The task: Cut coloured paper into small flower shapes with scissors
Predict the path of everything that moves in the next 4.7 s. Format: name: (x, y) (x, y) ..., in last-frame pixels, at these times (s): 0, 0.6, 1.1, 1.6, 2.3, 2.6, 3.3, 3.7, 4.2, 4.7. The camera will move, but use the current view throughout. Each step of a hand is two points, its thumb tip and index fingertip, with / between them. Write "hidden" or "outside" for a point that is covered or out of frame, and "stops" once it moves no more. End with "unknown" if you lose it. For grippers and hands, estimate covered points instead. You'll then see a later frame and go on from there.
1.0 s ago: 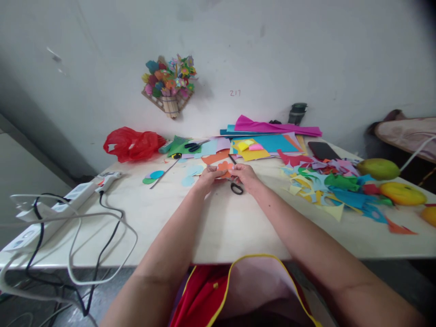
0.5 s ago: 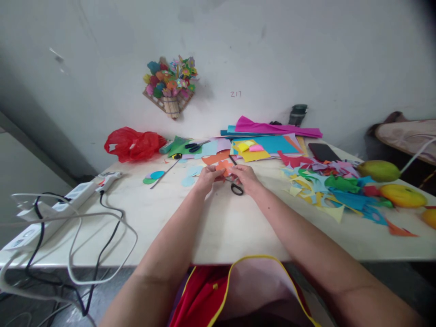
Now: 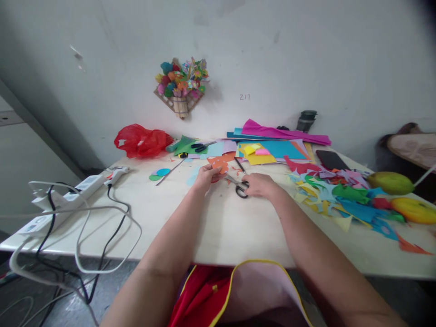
black-handled scissors: (238, 185) (244, 182) (253, 181) (249, 184) (244, 186) stops
small orange paper cutout: (219, 166) (215, 166) (215, 166) (221, 170) (224, 174) stops
left hand: (223, 168)/(222, 168) (217, 167)/(214, 167) (217, 167)/(215, 167) (221, 173)/(220, 172) stops
right hand: (246, 191)/(241, 183) (246, 189)/(243, 185) (248, 186)/(248, 187) (247, 193)/(246, 191) (242, 196)/(242, 192) stops

